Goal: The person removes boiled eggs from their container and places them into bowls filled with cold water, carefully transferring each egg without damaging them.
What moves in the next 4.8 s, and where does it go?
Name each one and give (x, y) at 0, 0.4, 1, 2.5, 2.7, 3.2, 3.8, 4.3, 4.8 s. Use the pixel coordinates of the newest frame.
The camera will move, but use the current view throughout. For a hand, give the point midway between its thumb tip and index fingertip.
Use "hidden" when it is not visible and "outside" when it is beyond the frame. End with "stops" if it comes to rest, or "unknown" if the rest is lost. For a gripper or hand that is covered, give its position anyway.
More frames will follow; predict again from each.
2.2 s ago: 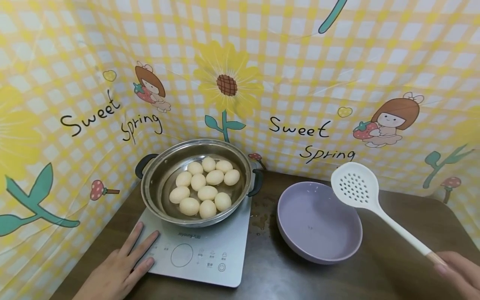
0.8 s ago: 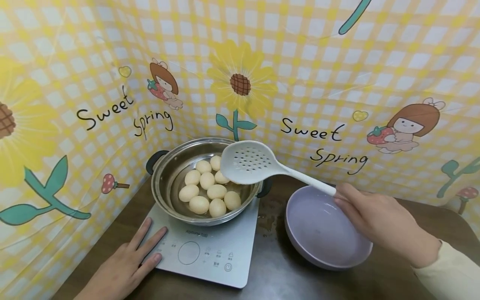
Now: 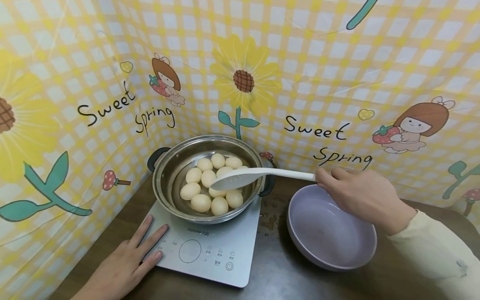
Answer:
white slotted spoon: (257, 173) (254, 180) (246, 189) (245, 182) (252, 178) (275, 179) (300, 178) (313, 178) (331, 194)
boiled egg: (235, 198) (235, 204) (223, 206) (225, 186) (228, 181) (257, 180) (281, 175) (292, 173) (310, 189)
right hand: (315, 180) (312, 182) (299, 188) (296, 185) (306, 185) (330, 191) (350, 196) (360, 201) (381, 218)

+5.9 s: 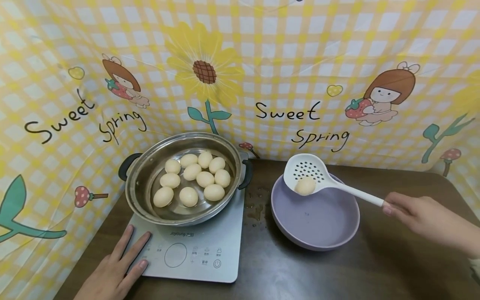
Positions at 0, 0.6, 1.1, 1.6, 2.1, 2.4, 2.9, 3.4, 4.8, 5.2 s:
white slotted spoon: (327, 181) (335, 160) (315, 165) (245, 167) (225, 180) (219, 190) (220, 188) (219, 188) (245, 170) (268, 166)
boiled egg: (305, 186) (293, 207) stops
boiled egg: (214, 193) (214, 193) (214, 193) (214, 193) (201, 201) (201, 205) (198, 203) (198, 204) (215, 174) (240, 166)
right hand: (373, 207) (391, 197) (365, 196) (307, 183) (274, 180) (272, 184) (273, 181) (270, 179) (300, 170) (325, 171)

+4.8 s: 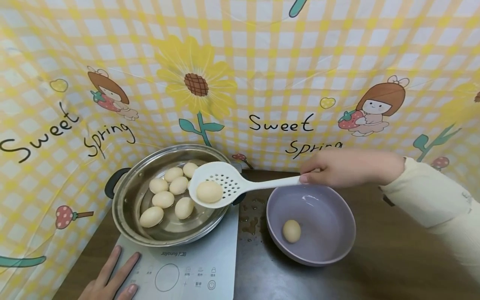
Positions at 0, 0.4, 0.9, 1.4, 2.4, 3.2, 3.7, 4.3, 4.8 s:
white slotted spoon: (240, 185) (263, 180) (301, 183) (319, 192) (321, 185) (295, 171) (228, 174) (206, 180) (197, 203)
boiled egg: (209, 192) (235, 183) (272, 183) (292, 194) (298, 206) (294, 220) stops
boiled egg: (185, 208) (185, 208) (185, 208) (185, 208) (185, 208) (185, 208) (185, 208) (185, 208) (183, 239)
left hand: (133, 265) (134, 265) (133, 290) (135, 284) (136, 276) (134, 268) (134, 267) (136, 271) (134, 267)
right hand: (296, 184) (321, 184) (356, 192) (375, 205) (372, 202) (349, 195) (285, 185) (259, 179) (255, 195)

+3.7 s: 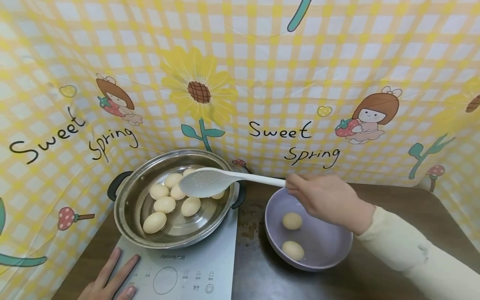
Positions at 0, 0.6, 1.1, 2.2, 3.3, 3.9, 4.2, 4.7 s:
white slotted spoon: (228, 178) (206, 183) (197, 206) (199, 214) (207, 206) (239, 193) (256, 192) (287, 194)
boiled egg: (191, 206) (191, 206) (183, 234) (182, 232) (183, 215) (216, 196) (235, 194) (267, 194)
left hand: (133, 269) (135, 273) (134, 269) (135, 271) (136, 275) (136, 280) (136, 274) (136, 272)
right hand: (283, 189) (258, 183) (254, 198) (250, 206) (261, 201) (293, 194) (309, 198) (340, 205)

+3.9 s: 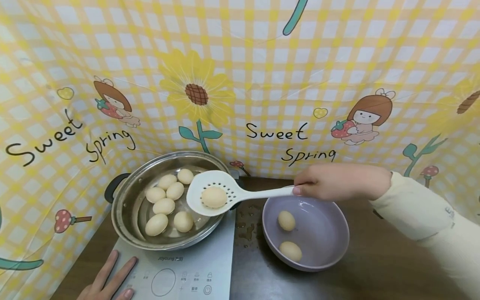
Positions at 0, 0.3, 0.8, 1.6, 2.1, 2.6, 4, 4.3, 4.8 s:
white slotted spoon: (236, 194) (253, 193) (284, 195) (315, 206) (320, 186) (315, 181) (227, 178) (226, 188) (216, 206)
boiled egg: (214, 197) (232, 194) (264, 194) (296, 214) (302, 232) stops
boiled egg: (214, 194) (214, 194) (214, 194) (214, 194) (214, 194) (214, 194) (214, 194) (212, 208) (195, 228)
left hand: (133, 282) (133, 276) (133, 274) (134, 273) (131, 270) (130, 270) (129, 269) (130, 269) (132, 272)
right hand: (290, 195) (306, 198) (336, 205) (366, 221) (367, 206) (361, 205) (274, 182) (274, 189) (268, 198)

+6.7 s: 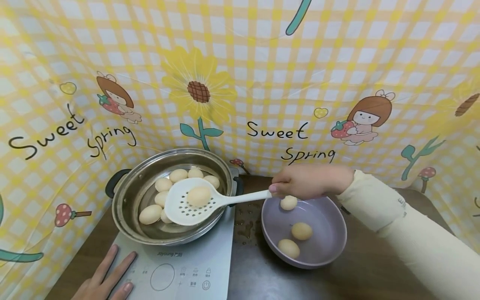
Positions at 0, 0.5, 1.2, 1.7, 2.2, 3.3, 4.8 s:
white slotted spoon: (216, 201) (243, 192) (297, 191) (306, 210) (302, 222) (291, 207) (224, 191)
boiled egg: (199, 197) (227, 194) (283, 184) (295, 201) (292, 208) (306, 228) (306, 228)
boiled egg: (211, 182) (211, 182) (211, 182) (211, 182) (211, 182) (211, 182) (213, 209)
right hand: (268, 193) (296, 193) (351, 207) (354, 234) (352, 247) (342, 235) (272, 192)

